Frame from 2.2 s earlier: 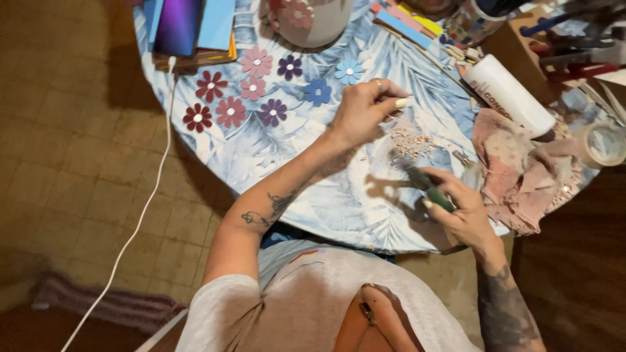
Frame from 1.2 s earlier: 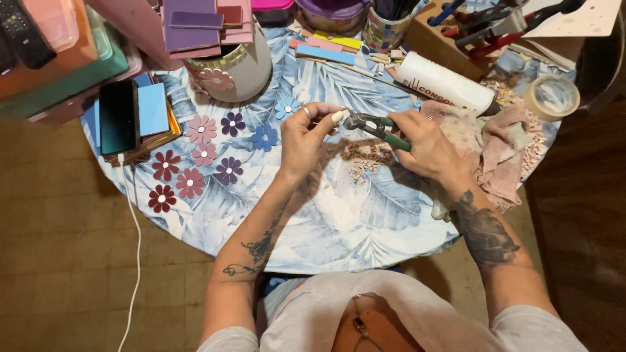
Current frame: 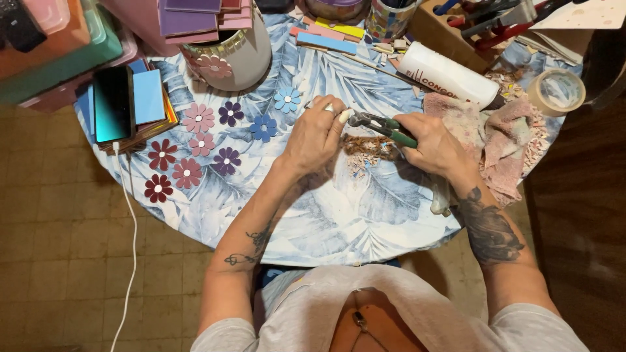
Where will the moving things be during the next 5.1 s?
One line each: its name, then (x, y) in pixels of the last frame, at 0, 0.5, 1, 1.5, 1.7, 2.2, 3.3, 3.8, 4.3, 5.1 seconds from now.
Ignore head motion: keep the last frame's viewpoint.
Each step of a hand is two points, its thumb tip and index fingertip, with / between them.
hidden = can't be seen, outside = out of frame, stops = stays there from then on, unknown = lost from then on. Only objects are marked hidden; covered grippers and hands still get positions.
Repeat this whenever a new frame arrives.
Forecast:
green-handled tile nippers: (381, 126) (383, 129) (390, 142) (392, 140) (392, 142) (392, 142) (394, 144) (389, 146) stops
small white tile piece: (351, 112) (351, 117) (359, 132) (361, 133) (361, 134) (362, 134) (357, 138) stops
left hand: (344, 112)/(344, 120) (338, 115)/(347, 130) (349, 129)/(355, 146) (353, 132)/(354, 140) (353, 134)/(356, 141) (348, 132)/(357, 147) (345, 135)/(354, 148) (342, 134)/(350, 148) stops
right hand: (402, 143)/(392, 122) (408, 149)/(394, 124) (414, 156)/(402, 145) (420, 158)/(405, 132) (419, 159)/(405, 134) (418, 160)/(404, 138) (420, 162)/(405, 138) (413, 163)/(400, 137) (416, 168)/(400, 141) (417, 169)/(402, 142)

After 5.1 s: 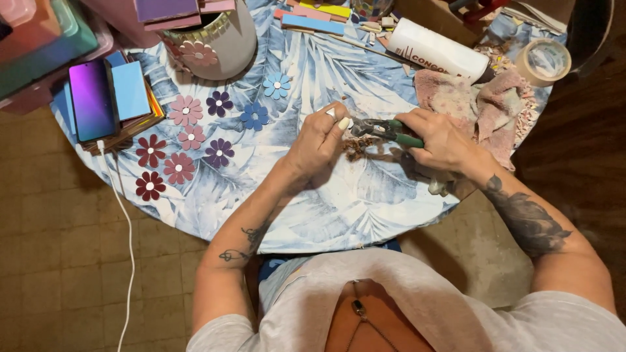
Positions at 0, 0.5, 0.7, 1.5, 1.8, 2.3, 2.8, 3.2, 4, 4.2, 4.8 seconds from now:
right hand: (412, 147)/(396, 121) (409, 147)/(393, 122) (411, 149)/(396, 123) (405, 143)/(395, 127) (414, 149)/(397, 121) (407, 148)/(395, 124) (410, 148)/(396, 124) (410, 145)/(398, 128) (413, 146)/(396, 122) (413, 145)/(397, 123) (413, 147)/(403, 134)

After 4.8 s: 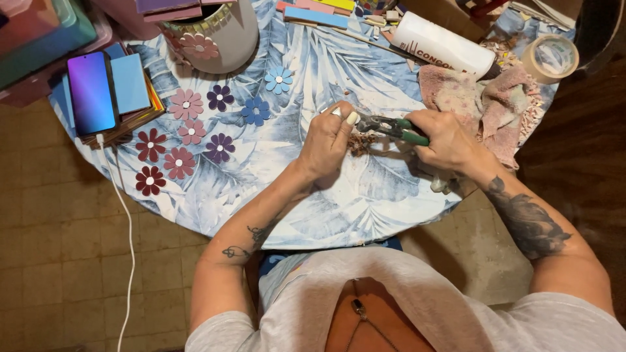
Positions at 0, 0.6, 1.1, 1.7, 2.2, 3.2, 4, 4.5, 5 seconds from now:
right hand: (416, 144)/(406, 130) (413, 143)/(401, 117) (410, 142)/(401, 119) (422, 143)/(406, 115) (421, 141)/(404, 119) (417, 141)/(405, 123) (415, 140)/(408, 120) (415, 143)/(404, 119) (410, 139)/(404, 123)

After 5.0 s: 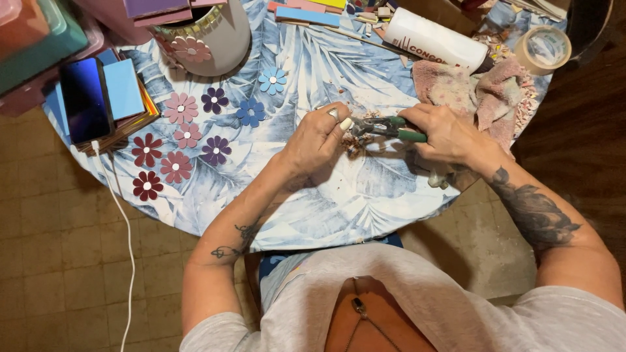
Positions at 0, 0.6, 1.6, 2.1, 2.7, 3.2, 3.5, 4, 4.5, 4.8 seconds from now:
right hand: (406, 135)/(399, 120) (406, 134)/(401, 120) (414, 143)/(401, 117) (416, 140)/(402, 120) (421, 136)/(403, 113) (415, 133)/(405, 122) (417, 137)/(402, 117) (416, 138)/(402, 117) (412, 141)/(403, 125) (413, 147)/(398, 119)

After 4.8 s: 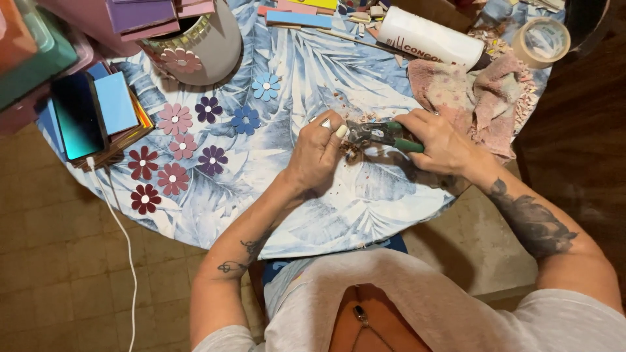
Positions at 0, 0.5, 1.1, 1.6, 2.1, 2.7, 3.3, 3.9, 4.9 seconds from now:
green-handled tile nippers: (384, 135) (387, 136) (388, 135) (385, 137) (401, 122) (409, 123) (429, 97) (442, 100) (448, 108)
small white tile piece: hidden hidden hidden hidden (357, 136) (364, 141) (353, 141) (343, 140) (362, 148)
left hand: (336, 126)/(344, 145) (342, 127)/(346, 144) (341, 129)/(346, 147) (342, 134)/(342, 145) (351, 133)/(353, 146) (341, 142)/(364, 153) (322, 154)/(359, 151) (309, 171)/(342, 137) (347, 142)/(362, 148)
right hand: (410, 149)/(394, 122) (404, 142)/(398, 127) (404, 143)/(399, 127) (404, 139)/(401, 131) (376, 151)/(382, 128) (377, 145)/(381, 127) (420, 115)/(449, 87) (433, 123)/(471, 95) (363, 149)/(363, 142)

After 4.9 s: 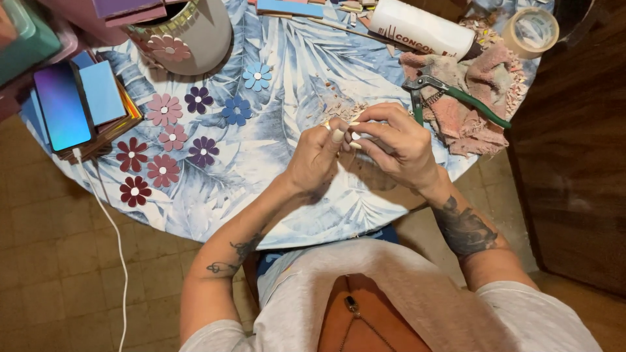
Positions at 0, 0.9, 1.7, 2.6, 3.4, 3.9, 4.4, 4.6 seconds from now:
green-handled tile nippers: (439, 95) (439, 96) (424, 127) (388, 116) (380, 114) stops
left hand: (339, 131)/(355, 138) (339, 123)/(341, 147) (344, 119)/(341, 140) (338, 103)/(342, 124) (331, 98)/(335, 120) (335, 105)/(337, 127) (340, 107)/(335, 124) (343, 108)/(337, 126)
right hand: (355, 137)/(355, 129) (413, 129)/(434, 127) (426, 153)/(444, 99) (415, 134)/(400, 109) (404, 131)/(393, 106) (402, 125)/(397, 118) (410, 129)/(394, 106) (409, 130)/(394, 106)

